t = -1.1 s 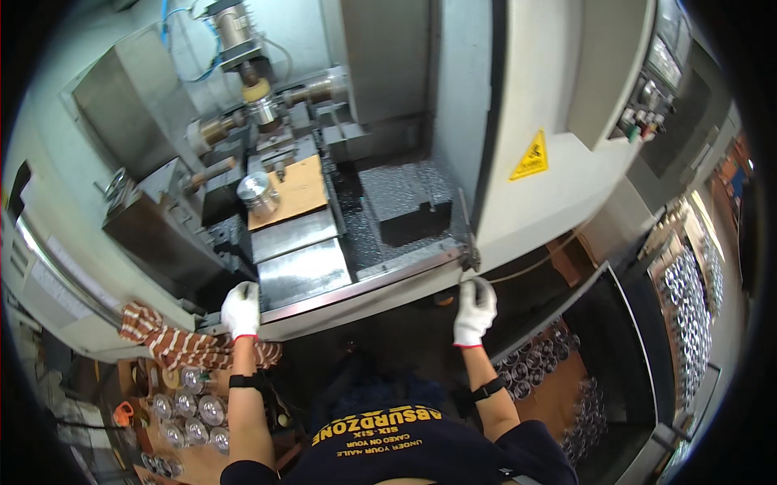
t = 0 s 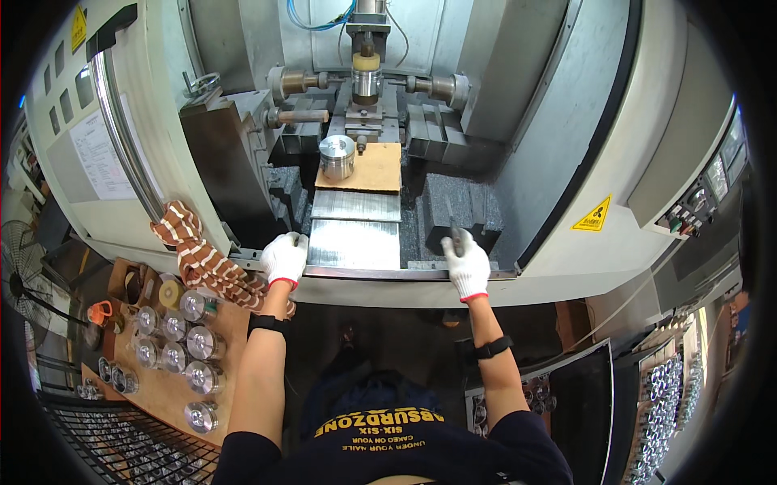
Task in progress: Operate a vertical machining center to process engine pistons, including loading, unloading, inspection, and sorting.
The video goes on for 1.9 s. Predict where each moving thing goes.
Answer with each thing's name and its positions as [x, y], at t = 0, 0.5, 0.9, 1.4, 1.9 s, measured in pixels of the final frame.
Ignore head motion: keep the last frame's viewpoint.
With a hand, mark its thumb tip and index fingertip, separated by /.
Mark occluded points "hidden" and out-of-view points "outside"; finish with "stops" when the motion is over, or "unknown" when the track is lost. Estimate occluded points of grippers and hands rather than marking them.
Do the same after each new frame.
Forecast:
dark air blow gun with hose: [458, 241] [523, 278] [516, 272] stops
left hand: [303, 237]/[298, 238] [300, 235]/[293, 233] [293, 237]/[286, 240] [275, 244]/[268, 246] [286, 237]/[283, 233]
right hand: [446, 238]/[456, 231] [516, 286]/[507, 301] [452, 254]/[464, 276] [441, 256]/[455, 275] [416, 228]/[424, 225]

